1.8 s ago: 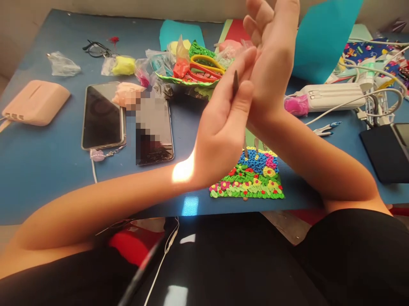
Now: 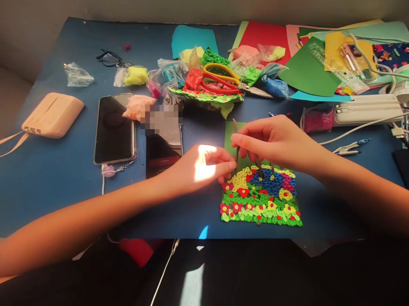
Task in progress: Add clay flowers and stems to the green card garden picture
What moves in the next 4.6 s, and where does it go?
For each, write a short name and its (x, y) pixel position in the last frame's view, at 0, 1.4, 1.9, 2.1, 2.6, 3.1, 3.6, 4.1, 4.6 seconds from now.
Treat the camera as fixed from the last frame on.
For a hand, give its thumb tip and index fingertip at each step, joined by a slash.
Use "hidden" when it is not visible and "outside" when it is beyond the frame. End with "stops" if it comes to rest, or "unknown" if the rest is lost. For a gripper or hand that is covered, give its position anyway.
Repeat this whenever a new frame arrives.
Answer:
brown clay stem: (236, 140) (228, 159) (227, 146) stops
left hand: (236, 166)/(232, 176) (229, 174)/(222, 180) (228, 173)/(220, 184) (213, 181)/(221, 175) (209, 185)/(223, 174) (213, 188)/(225, 178) (216, 191)/(227, 174) (220, 191)/(224, 175) (220, 187)/(224, 169)
right hand: (230, 140)/(242, 156) (227, 146)/(236, 151) (233, 133)/(246, 150) (245, 158)/(250, 163) (238, 171)/(228, 166) (240, 167)/(227, 160) (239, 168)/(227, 163) (236, 171)/(229, 168) (238, 164)/(225, 156)

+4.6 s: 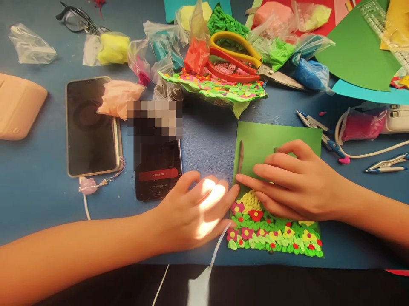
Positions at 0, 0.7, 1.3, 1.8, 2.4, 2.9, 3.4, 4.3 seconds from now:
left hand: (231, 217)/(236, 190) (233, 216)/(238, 189) (237, 221)/(236, 191) (238, 222)/(237, 193) (244, 249)/(241, 184) (262, 228)/(256, 173) (259, 205)/(254, 172) (254, 206)/(248, 183)
right hand: (256, 188)/(239, 176) (256, 176)/(241, 163) (258, 165)/(241, 153) (257, 158)/(241, 145) (258, 154)/(240, 138) (282, 165)/(262, 157) (334, 155)/(309, 147) (280, 50)/(292, 24)

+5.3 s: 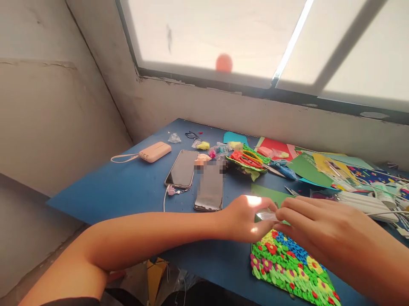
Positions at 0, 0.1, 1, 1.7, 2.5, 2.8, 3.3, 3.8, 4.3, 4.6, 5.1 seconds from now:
small clear plastic bag: (268, 217) (268, 214) (260, 214) (267, 199) (267, 193) (259, 187) (256, 188) (257, 176) (258, 182) (256, 191) (251, 183)
light green clay lump: hidden hidden hidden (262, 194) (263, 185) (257, 180) (254, 184) (254, 172) (257, 178) (257, 185) (254, 182)
left hand: (276, 221)/(274, 221) (274, 222)/(272, 223) (281, 208)/(268, 216) (279, 185)/(265, 198) (273, 171)/(258, 190) (273, 177)/(263, 177) (265, 184)/(266, 183) (275, 173)/(262, 173) (276, 176)/(262, 177) (270, 185)/(261, 196) (269, 187)/(263, 187)

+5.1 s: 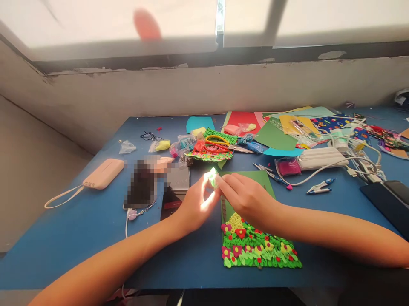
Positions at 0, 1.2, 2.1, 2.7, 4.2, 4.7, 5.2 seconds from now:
small clear plastic bag: (213, 179) (219, 181) (217, 189) (217, 185) (212, 183) (218, 189) (224, 192)
light green clay lump: (213, 179) (219, 183) (217, 191) (218, 188) (215, 189) (229, 197) (245, 198)
left hand: (222, 187)/(220, 186) (210, 180)/(215, 175) (209, 186)/(216, 187) (212, 187)/(216, 184) (209, 183)/(209, 181) (217, 201)/(222, 165) (218, 198)/(220, 158)
right hand: (228, 187)/(216, 184) (227, 184)/(216, 182) (225, 190)/(228, 195) (222, 181)/(220, 190) (219, 183)/(215, 186) (221, 181)/(213, 187) (213, 193)/(212, 193)

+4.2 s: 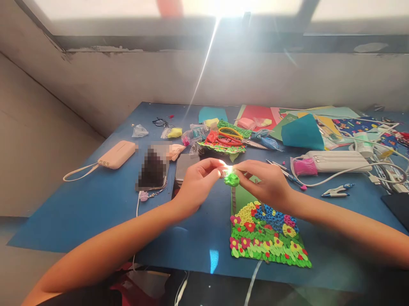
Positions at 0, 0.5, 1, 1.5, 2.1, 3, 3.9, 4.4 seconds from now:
small clear plastic bag: (229, 173) (234, 180) (242, 182) (230, 163) (230, 158) (227, 173) (221, 164) (227, 162)
light green clay lump: (232, 178) (246, 188) (265, 190) (248, 158) (252, 157) (248, 168) (242, 171) (255, 149)
left hand: (227, 172)/(226, 170) (234, 190)/(240, 156) (241, 186)/(240, 148) (222, 176)/(212, 131) (219, 160)/(203, 126) (219, 176)/(217, 149) (206, 167)/(215, 144) (221, 171)/(209, 139)
right hand: (236, 173)/(231, 176) (238, 172)/(229, 177) (231, 182)/(228, 183) (239, 170)/(235, 154) (241, 157)/(240, 163) (235, 176)/(231, 175) (237, 173)/(242, 175) (246, 156)/(251, 147)

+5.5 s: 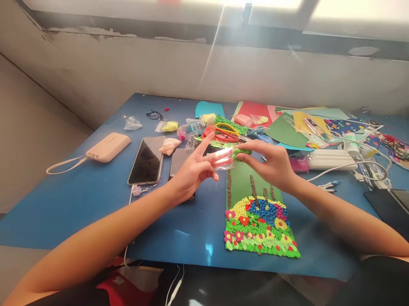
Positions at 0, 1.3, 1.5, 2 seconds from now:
small clear plastic bag: (223, 158) (230, 158) (234, 171) (231, 176)
light green clay lump: (242, 152) (244, 146) (244, 152) (237, 176)
left hand: (217, 170)/(212, 133) (222, 175)/(216, 126) (220, 184)/(239, 157) (221, 187)/(251, 193)
right hand: (243, 150)/(239, 147) (236, 151)/(226, 155) (239, 152)/(229, 156) (248, 169)/(233, 167)

